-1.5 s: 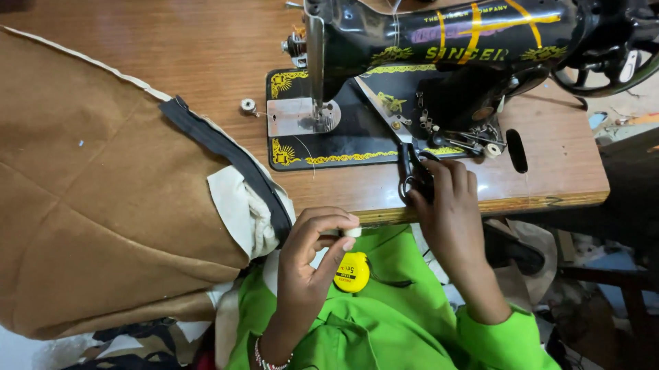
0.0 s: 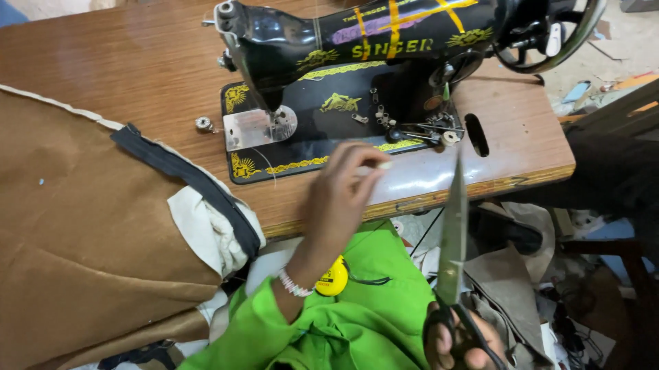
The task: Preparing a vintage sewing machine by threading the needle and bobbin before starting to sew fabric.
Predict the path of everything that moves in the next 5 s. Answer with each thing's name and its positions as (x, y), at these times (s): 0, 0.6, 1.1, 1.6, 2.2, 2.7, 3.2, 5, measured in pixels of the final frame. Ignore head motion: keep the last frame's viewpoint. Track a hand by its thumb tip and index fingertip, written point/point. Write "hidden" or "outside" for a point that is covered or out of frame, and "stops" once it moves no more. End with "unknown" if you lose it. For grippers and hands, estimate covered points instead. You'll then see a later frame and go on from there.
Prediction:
black-handled scissors: (449, 293) (459, 279) (385, 167) (361, 131) stops
bobbin of white thread: (384, 164) (418, 139) (441, 122) stops
brown fabric piece with black zipper: (98, 236) (98, 236) (98, 236) (98, 236) (36, 229) (44, 231) (80, 234) (80, 234)
left hand: (379, 172)/(383, 161) (433, 142)/(451, 123) (289, 277)/(302, 269) (182, 234)/(185, 225) (189, 169)/(190, 162) (183, 175)/(181, 164) (263, 265)/(264, 247) (311, 251)/(313, 247)
right hand: (471, 356)/(437, 335) (474, 335)/(448, 327) (400, 207)/(408, 190) (303, 254)/(295, 241) (226, 204)/(225, 203) (201, 140)/(189, 116) (271, 262)/(260, 209) unknown

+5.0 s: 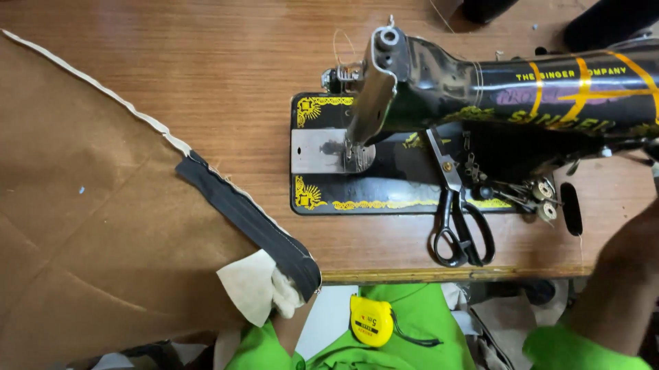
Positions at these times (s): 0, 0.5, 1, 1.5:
left hand: (337, 273)/(339, 269) (348, 279)/(349, 276) (350, 309)/(350, 307) (373, 332)/(370, 331)

